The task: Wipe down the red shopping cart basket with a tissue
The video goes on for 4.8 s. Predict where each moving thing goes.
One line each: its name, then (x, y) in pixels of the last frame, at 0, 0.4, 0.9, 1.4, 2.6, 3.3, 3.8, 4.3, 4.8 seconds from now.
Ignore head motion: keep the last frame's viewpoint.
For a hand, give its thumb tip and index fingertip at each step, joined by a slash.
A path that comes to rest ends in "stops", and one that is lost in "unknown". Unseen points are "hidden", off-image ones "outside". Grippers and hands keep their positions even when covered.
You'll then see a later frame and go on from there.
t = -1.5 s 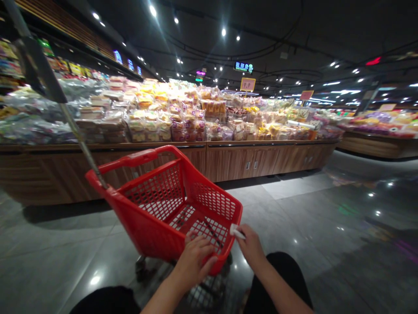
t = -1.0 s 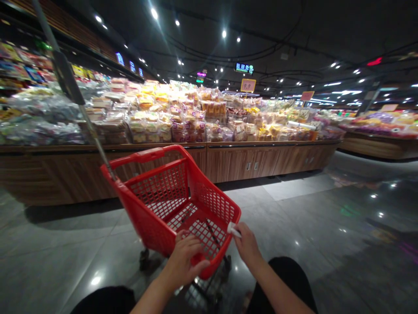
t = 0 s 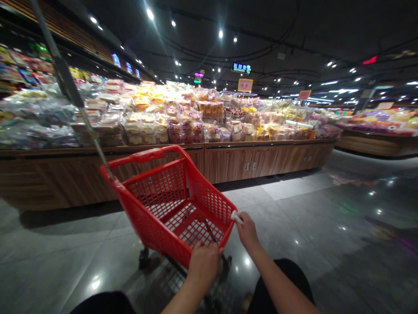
red shopping cart: (174, 208) (174, 210) (175, 212) (177, 214) (176, 218) stops
white tissue: (236, 217) (228, 233) (229, 231) (247, 222) (221, 239) (214, 222) (211, 229) (206, 229) (204, 232)
left hand: (220, 248)/(216, 255) (212, 258)/(206, 264) (201, 266)/(196, 272) (195, 271)/(189, 280) (211, 253)/(208, 259) (201, 265)/(197, 273) (194, 269)/(190, 278) (190, 272)/(185, 282) (185, 275)/(179, 286)
right hand: (237, 221)/(235, 222) (229, 236)/(227, 239) (231, 232)/(227, 234) (246, 225)/(244, 224) (225, 244)/(216, 244) (217, 226)/(212, 227) (219, 238)/(208, 233) (214, 235)/(203, 233) (212, 238)/(200, 234)

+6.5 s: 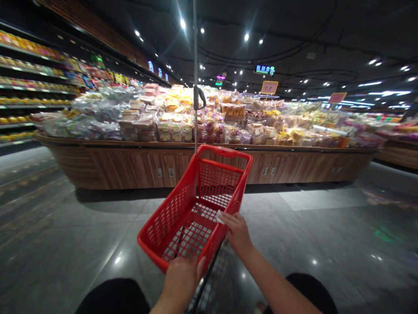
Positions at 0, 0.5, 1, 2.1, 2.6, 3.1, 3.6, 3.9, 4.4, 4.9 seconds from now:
red shopping cart: (199, 211) (199, 214) (198, 214) (198, 213) (199, 214) (197, 215) (191, 217) stops
white tissue: (220, 216) (226, 209) (229, 203) (227, 209) (226, 209) (221, 214) (238, 198) (243, 195) (253, 186) (266, 179)
left hand: (200, 258)/(195, 266) (194, 259)/(189, 271) (186, 263)/(181, 276) (196, 240)/(192, 247) (195, 241)/(191, 248) (187, 244)/(183, 252) (176, 243)/(173, 250) (181, 239)/(176, 238) (215, 216)/(211, 221) (213, 218)/(209, 222)
right hand: (227, 225)/(215, 218) (231, 217)/(222, 209) (234, 212)/(225, 204) (233, 217)/(223, 208) (231, 220)/(222, 210) (229, 221)/(219, 211) (244, 205)/(236, 195) (247, 200)/(239, 192) (258, 192)/(250, 184) (271, 183)/(262, 178)

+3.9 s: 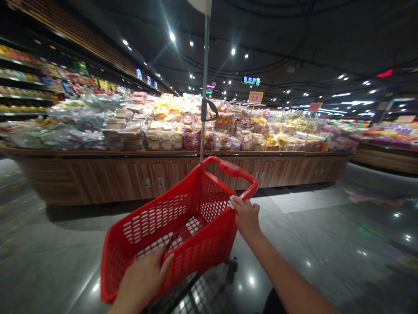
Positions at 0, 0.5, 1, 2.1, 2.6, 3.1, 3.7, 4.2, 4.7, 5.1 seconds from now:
white tissue: (233, 202) (242, 193) (254, 185) (244, 200) (250, 199) (244, 216) (255, 206) (256, 203) (251, 217) (264, 201)
left hand: (170, 253)/(165, 253) (206, 225)/(202, 231) (204, 228)/(199, 233) (197, 231)/(193, 238) (194, 231)/(189, 231) (233, 221)/(223, 224) (232, 225)/(221, 228) stops
right hand: (237, 207)/(230, 199) (247, 198)/(240, 190) (258, 189)/(251, 184) (254, 204)/(241, 198) (259, 205)/(245, 198) (256, 216)/(241, 217) (261, 200)/(251, 209) (263, 202)/(252, 203) (259, 228)/(252, 220) (268, 213)/(267, 203)

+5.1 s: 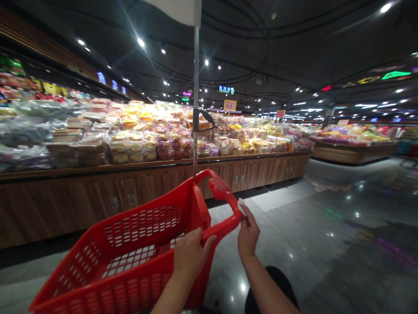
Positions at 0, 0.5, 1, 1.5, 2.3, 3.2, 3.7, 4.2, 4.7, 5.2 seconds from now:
red shopping cart: (144, 250) (144, 250) (143, 248) (158, 242) (162, 242) (160, 243) (160, 239) stops
white tissue: (241, 206) (236, 221) (232, 207) (224, 201) (216, 206) (211, 211) (210, 197) (229, 172) (214, 205) (222, 218)
left hand: (212, 234)/(202, 241) (212, 232)/(203, 238) (208, 239)/(199, 245) (191, 256)/(184, 241) (227, 250)/(225, 228) (225, 248)/(223, 227) (220, 253)/(219, 232) (218, 253)/(218, 232) (216, 251)/(215, 231) (213, 250)/(213, 230)
right hand: (245, 217)/(243, 207) (239, 231)/(233, 223) (242, 212)/(230, 210) (229, 203)/(219, 200) (224, 219)/(212, 220) (215, 222)/(213, 227) (212, 198)/(211, 204) (229, 177)/(222, 176) (221, 214)/(209, 209) (224, 229)/(223, 213)

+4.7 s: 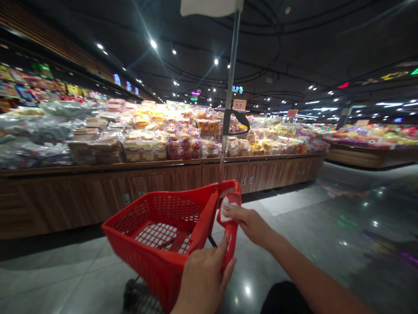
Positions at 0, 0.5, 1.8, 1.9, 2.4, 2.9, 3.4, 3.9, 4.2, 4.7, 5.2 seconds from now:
white tissue: (226, 210) (235, 225) (230, 199) (224, 210) (224, 196) (223, 198) (219, 231) (238, 214) (233, 206) (215, 225) (201, 219)
left hand: (229, 261)/(227, 239) (226, 260)/(226, 237) (215, 274)/(213, 248) (214, 274)/(213, 249) (210, 280)/(210, 252) (202, 284)/(204, 255) (191, 290)/(196, 258) (160, 301)/(172, 265) (172, 296)/(172, 258) (207, 249)/(197, 229) (201, 248)/(194, 227)
right hand: (233, 221)/(221, 215) (237, 238)/(235, 219) (234, 206)/(226, 200) (232, 212)/(223, 206) (229, 197)/(223, 199) (230, 198)/(225, 201) (227, 249)/(216, 235) (246, 224)/(239, 209) (234, 219)/(226, 210) (221, 225)/(215, 225) (204, 217)/(205, 225)

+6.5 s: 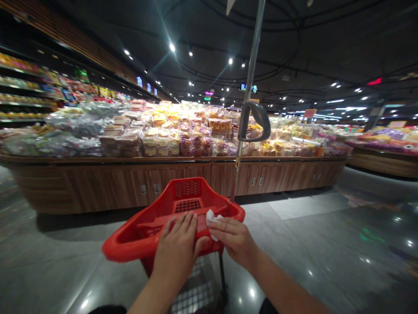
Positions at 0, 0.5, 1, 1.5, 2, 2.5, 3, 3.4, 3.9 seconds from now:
white tissue: (212, 222) (231, 205) (231, 213) (236, 212) (247, 213) (243, 203) (235, 208) (232, 213) (232, 226)
left hand: (202, 236)/(197, 217) (205, 234)/(199, 216) (204, 234)/(198, 215) (206, 230)/(200, 212) (208, 228)/(202, 212) (208, 235)/(200, 216) (198, 248)/(190, 222) (190, 249)/(185, 221) (180, 248)/(178, 217)
right hand: (219, 239)/(208, 233) (237, 208)/(233, 214) (235, 211)/(234, 217) (237, 221)/(230, 216) (246, 214)/(242, 213) (244, 202)/(243, 207) (234, 210)/(237, 212) (232, 213)/(237, 218) (233, 225)/(232, 228)

